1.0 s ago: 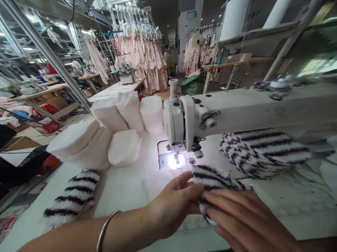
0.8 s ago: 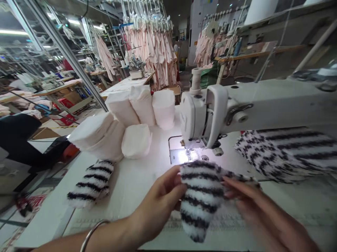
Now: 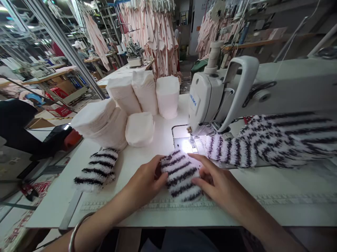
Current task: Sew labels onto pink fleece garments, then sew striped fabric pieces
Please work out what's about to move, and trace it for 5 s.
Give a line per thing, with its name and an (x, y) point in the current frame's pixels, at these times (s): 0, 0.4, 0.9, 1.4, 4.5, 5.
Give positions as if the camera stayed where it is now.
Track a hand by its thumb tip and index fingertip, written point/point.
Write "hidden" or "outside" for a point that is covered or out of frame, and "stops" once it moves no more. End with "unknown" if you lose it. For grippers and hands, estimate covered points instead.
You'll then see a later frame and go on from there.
left hand: (168, 173)/(169, 165) (174, 160)/(170, 160) (179, 157)/(175, 156) (181, 155)/(178, 156) (119, 84)/(113, 84) (127, 75)/(129, 84)
right hand: (195, 177)/(188, 158) (198, 178)/(189, 169) (200, 184)/(187, 169) (197, 187)/(185, 168) unknown

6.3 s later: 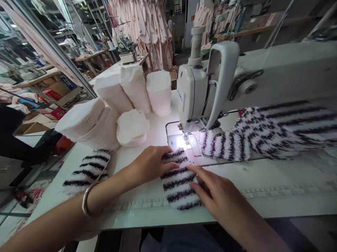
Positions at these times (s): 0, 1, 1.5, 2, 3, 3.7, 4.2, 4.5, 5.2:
black-and-white striped fleece piece: (179, 180) (185, 179) (184, 159) (183, 157) (183, 159) (182, 157) (179, 144) (177, 138) (179, 141)
left hand: (179, 165)/(173, 157) (183, 170)/(193, 160) (180, 155)/(191, 143) (177, 156)/(182, 156) (178, 159)/(178, 160) (180, 168)/(188, 167) (177, 151)/(186, 148) (175, 147)/(178, 147) (174, 147)/(182, 146)
right hand: (193, 180)/(185, 167) (203, 179)/(187, 163) (201, 159)/(187, 147) (217, 159)/(200, 152) (202, 165)/(193, 164) (192, 193)/(181, 175) (199, 170)/(181, 156) (204, 163)/(182, 151) (199, 166)/(181, 149)

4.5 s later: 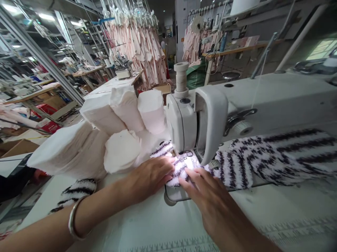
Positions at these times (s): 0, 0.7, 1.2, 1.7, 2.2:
black-and-white striped fleece piece: (173, 164) (175, 169) (178, 172) (177, 180) (177, 177)
left hand: (171, 176)/(174, 175) (169, 176)/(178, 174) (177, 177)/(179, 171) (171, 184)/(181, 180) (178, 190)/(187, 190)
right hand: (204, 196)/(178, 180) (199, 201)/(178, 179) (202, 190)/(177, 176) (204, 184)/(184, 175) (230, 206)/(196, 183)

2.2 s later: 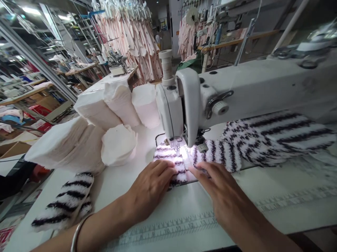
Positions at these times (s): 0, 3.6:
black-and-white striped fleece piece: (171, 165) outside
left hand: (171, 176)/(180, 176) (124, 234)/(152, 234)
right hand: (218, 186)/(188, 169) (136, 201)/(145, 211)

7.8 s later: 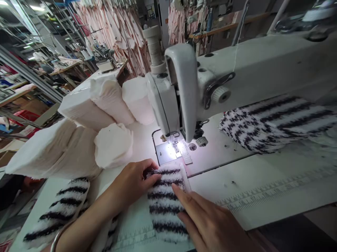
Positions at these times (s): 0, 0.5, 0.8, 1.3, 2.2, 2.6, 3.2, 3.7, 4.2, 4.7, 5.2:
black-and-white striped fleece piece: (167, 203) (170, 199) (172, 199) (175, 193) (174, 196) (176, 194) (173, 175) (174, 175) (172, 174) stops
left hand: (161, 174)/(159, 174) (166, 170)/(162, 172) (167, 170)/(164, 171) (163, 168)/(161, 168) (162, 172)/(159, 169) (168, 189)/(181, 172) (168, 171)/(177, 156) (170, 176)/(176, 174) (158, 167)/(159, 163) (168, 169)/(160, 158) (167, 169)/(160, 155)
right hand: (187, 209)/(174, 183) (188, 205)/(176, 181) (191, 200)/(179, 181) (190, 191)/(179, 175) (191, 194)/(183, 177) (195, 196)/(178, 177) (192, 175)/(175, 160) (219, 195)/(192, 176) (198, 214)/(180, 192) (193, 211)/(178, 190) (192, 209)/(179, 191)

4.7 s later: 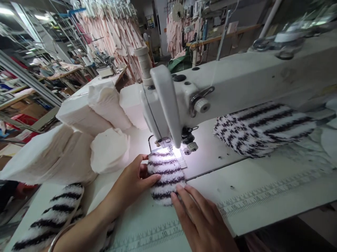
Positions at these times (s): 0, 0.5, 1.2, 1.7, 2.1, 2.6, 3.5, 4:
black-and-white striped fleece piece: (166, 178) (167, 176) (163, 170) (159, 155) (157, 157) (163, 161) (167, 166) (164, 166)
left hand: (162, 174)/(155, 163) (161, 174)/(155, 160) (161, 185)/(175, 179) (158, 168)/(165, 166) (158, 165)/(165, 164) (157, 168)/(168, 162) (168, 173)/(170, 166) (164, 180)/(171, 175)
right hand: (186, 216)/(172, 195) (185, 214)/(173, 197) (183, 203)/(171, 188) (186, 176)/(166, 166) (193, 161)/(173, 161) (190, 178)/(169, 166) (193, 165)/(172, 162) (207, 193)/(178, 174)

